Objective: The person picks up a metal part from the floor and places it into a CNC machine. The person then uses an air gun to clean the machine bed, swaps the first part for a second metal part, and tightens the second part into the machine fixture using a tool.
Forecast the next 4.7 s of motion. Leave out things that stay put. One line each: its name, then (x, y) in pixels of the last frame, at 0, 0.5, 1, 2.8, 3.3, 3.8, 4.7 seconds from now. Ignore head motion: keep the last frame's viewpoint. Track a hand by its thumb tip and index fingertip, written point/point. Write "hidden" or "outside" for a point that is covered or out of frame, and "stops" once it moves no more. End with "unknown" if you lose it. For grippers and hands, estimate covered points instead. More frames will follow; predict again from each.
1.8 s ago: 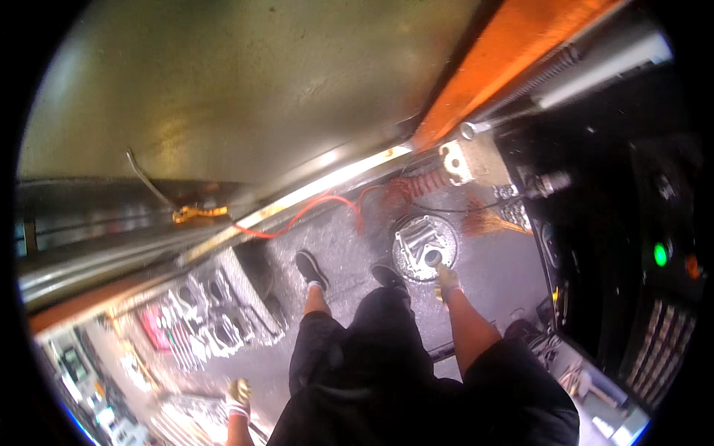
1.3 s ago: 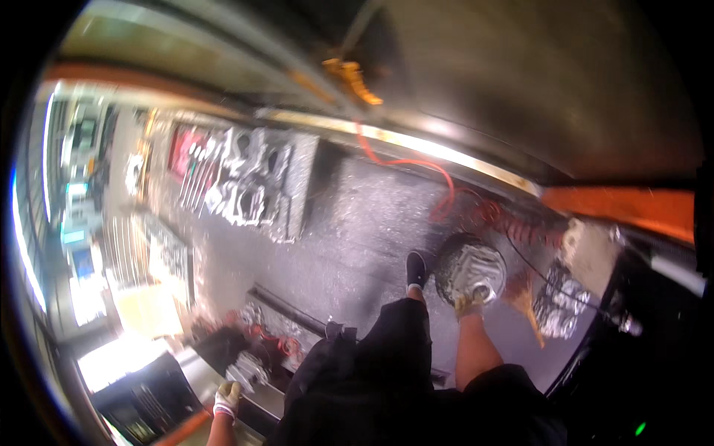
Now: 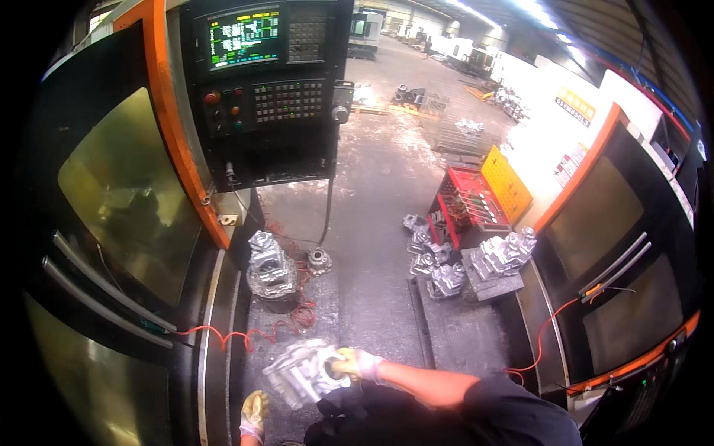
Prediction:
raw aluminium housing casting: (306, 371) (215, 405) outside (177, 367) (190, 347) (189, 344) (174, 335)
sliding machine door with window and bar handle: (125, 206) (125, 206) (125, 206) (138, 210) (119, 200) (101, 190) (101, 190)
left hand: (254, 398)/(260, 396) (194, 409)/(205, 407) outside (195, 361)/(197, 363) (201, 341)/(193, 339) (198, 336)/(194, 336) (198, 409)/(199, 410)
right hand: (334, 370)/(331, 368) (223, 340)/(224, 340) (171, 337)/(164, 331) (89, 171)/(93, 162) unknown

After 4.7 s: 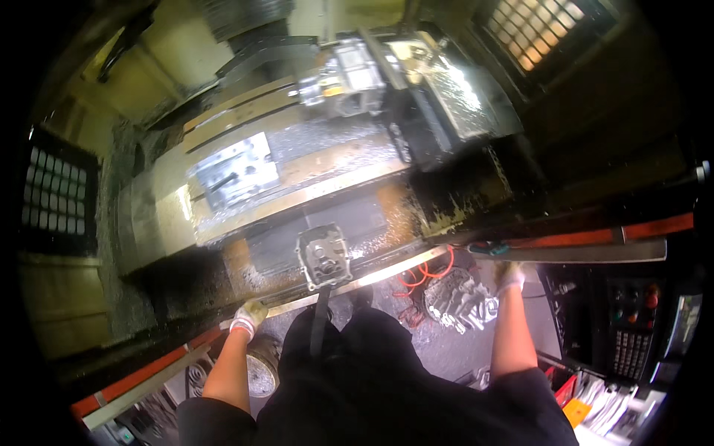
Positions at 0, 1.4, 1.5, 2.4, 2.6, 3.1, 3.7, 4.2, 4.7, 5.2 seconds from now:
steel ring wrench: hidden (305, 134) (306, 132) (255, 101) (300, 133) (309, 155) stops
dark square clamp plate: (309, 91) (309, 91) (309, 91) (309, 91) (309, 91) (309, 91) (309, 91) (293, 92) (283, 160) (302, 143)
left hand: (263, 313)/(262, 309) (305, 406)/(309, 406) (305, 402)/(309, 403) (286, 384)/(292, 387) (287, 386)/(293, 389) (255, 334)/(260, 337) (287, 105)/(285, 104) (296, 78)/(286, 85) (284, 164)/(281, 158) (298, 128)/(290, 130)
right hand: (512, 248)/(498, 251) (313, 163)/(313, 175) (313, 163)/(313, 175) (282, 68)/(290, 70) (352, 128)/(342, 129) (376, 108)/(378, 101) (372, 69)/(376, 51) stops

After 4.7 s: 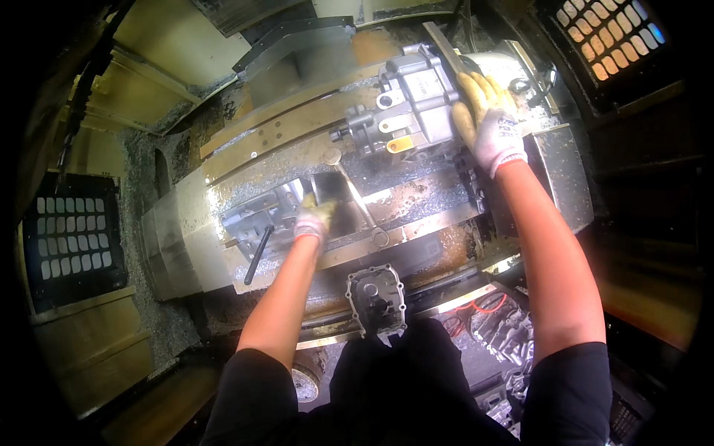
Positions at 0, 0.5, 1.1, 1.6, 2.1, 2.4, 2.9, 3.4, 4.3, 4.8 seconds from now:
machined aluminium housing casting: (409, 106) (409, 106) (409, 106) (411, 106) (389, 111) (329, 137) (180, 213) (263, 323) outside (444, 410)
dark square clamp plate: (331, 198) (357, 187) hidden hidden (350, 206) stops
left hand: (333, 203)/(329, 195) (351, 167)/(340, 163) (374, 131)/(374, 120) (367, 136)/(370, 124) (340, 138)/(339, 126) (295, 162)/(264, 148) (254, 280)/(210, 228) (318, 368)/(249, 381) (376, 371)/(378, 345) (339, 389)/(333, 372)
right hand: (461, 106)/(465, 76) (465, 107)/(469, 76) (468, 108)/(472, 77) (464, 109)/(470, 79) (463, 110)/(471, 78) (462, 108)/(471, 76) (461, 111)/(477, 77) (314, 393)/(325, 337) outside (445, 416)/(443, 416)

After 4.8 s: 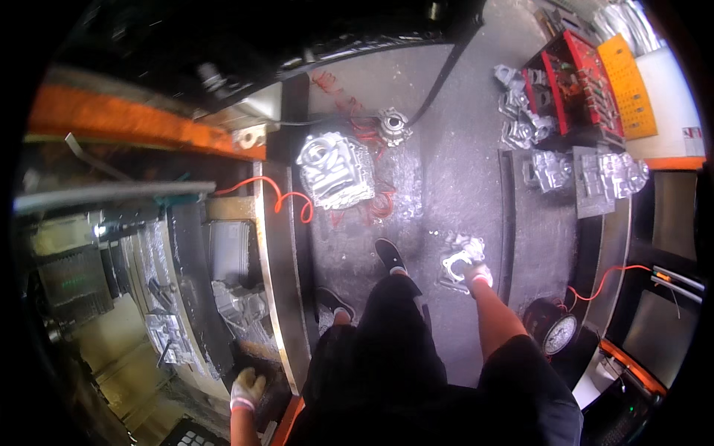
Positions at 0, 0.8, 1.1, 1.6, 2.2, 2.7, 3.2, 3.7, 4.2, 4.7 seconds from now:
machined aluminium housing casting: (462, 263) (411, 191) stops
teal air gun with long nozzle: (173, 201) (173, 201) (173, 201) (173, 201) (149, 238) (204, 367) (150, 288) (143, 298) (152, 279) (154, 257)
left hand: (261, 379)/(252, 371) (275, 435)/(276, 420) (282, 415)/(280, 405) (333, 415)/(327, 414) (286, 404)/(283, 399) (176, 357)/(182, 352) (276, 381)/(278, 379) (359, 402)/(367, 403) (330, 392)/(335, 388) (310, 399)/(319, 397)
right hand: (467, 268)/(473, 266) (414, 213)/(419, 214) (418, 232)/(421, 230) (253, 211)/(262, 186) (159, 271)/(169, 270) (215, 369)/(188, 349) (163, 294)/(167, 279) (153, 301)/(165, 289) (161, 292)/(165, 271) (167, 277)/(174, 254)

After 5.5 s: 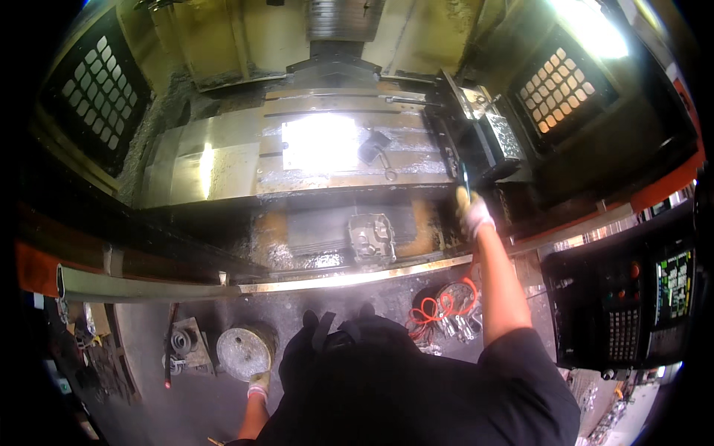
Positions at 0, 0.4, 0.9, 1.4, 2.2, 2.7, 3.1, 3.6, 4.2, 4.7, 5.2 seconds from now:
teal air gun with long nozzle: (465, 181) (483, 230) (432, 212) (414, 284) (453, 314) (449, 293) (435, 259) (416, 254) (421, 280) (451, 312) (510, 300)
left hand: (268, 372)/(266, 376) (243, 330)/(244, 331) (265, 369)/(262, 370) (278, 385)/(273, 384) (282, 369)/(278, 367) (283, 367)/(278, 365) (279, 379)/(272, 377) (275, 386)/(268, 385) (280, 379)/(274, 377) (285, 362)/(278, 358) (280, 351)/(275, 344)
right hand: (459, 190)/(459, 201) (475, 245)/(470, 248) (431, 227)/(430, 234) (416, 297)/(418, 297) (453, 327)/(451, 331) (448, 305)/(445, 308) (432, 268)/(432, 275) (415, 264)/(416, 275) (419, 290)/(419, 298) (448, 325)/(444, 333) (499, 319)/(491, 323)

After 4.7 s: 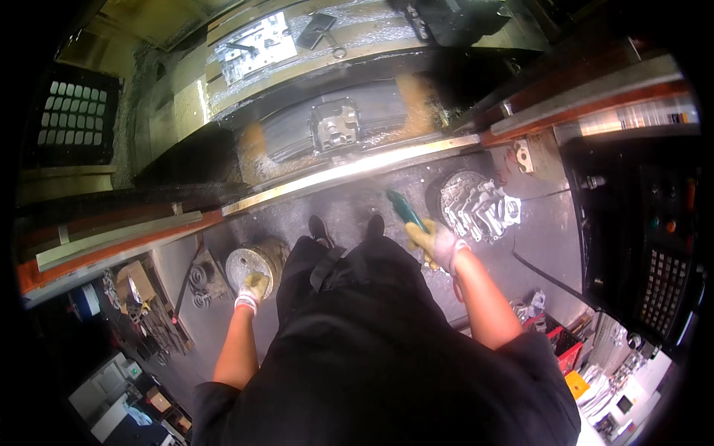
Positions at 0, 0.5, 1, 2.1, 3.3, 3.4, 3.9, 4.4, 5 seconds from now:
raw aluminium housing casting: (336, 126) (336, 126) (336, 126) (336, 126) (334, 79) (330, 77) (278, 19) outside outside
teal air gun with long nozzle: (404, 210) (494, 194) (505, 123) (496, 95) (496, 95) (496, 95) hidden hidden hidden
left hand: (266, 278)/(262, 275) (261, 267)/(258, 261) (252, 258)/(249, 254) (252, 235)/(255, 235) (282, 56)/(305, 67) (294, 51)/(294, 64) outside/(246, 5) outside outside
right hand: (409, 227)/(412, 237) (485, 222)/(476, 226) (487, 127)/(492, 123) (453, 129)/(451, 137) (363, 86)/(355, 67) (359, 73)/(354, 58) (300, 19)/(294, 24) outside outside

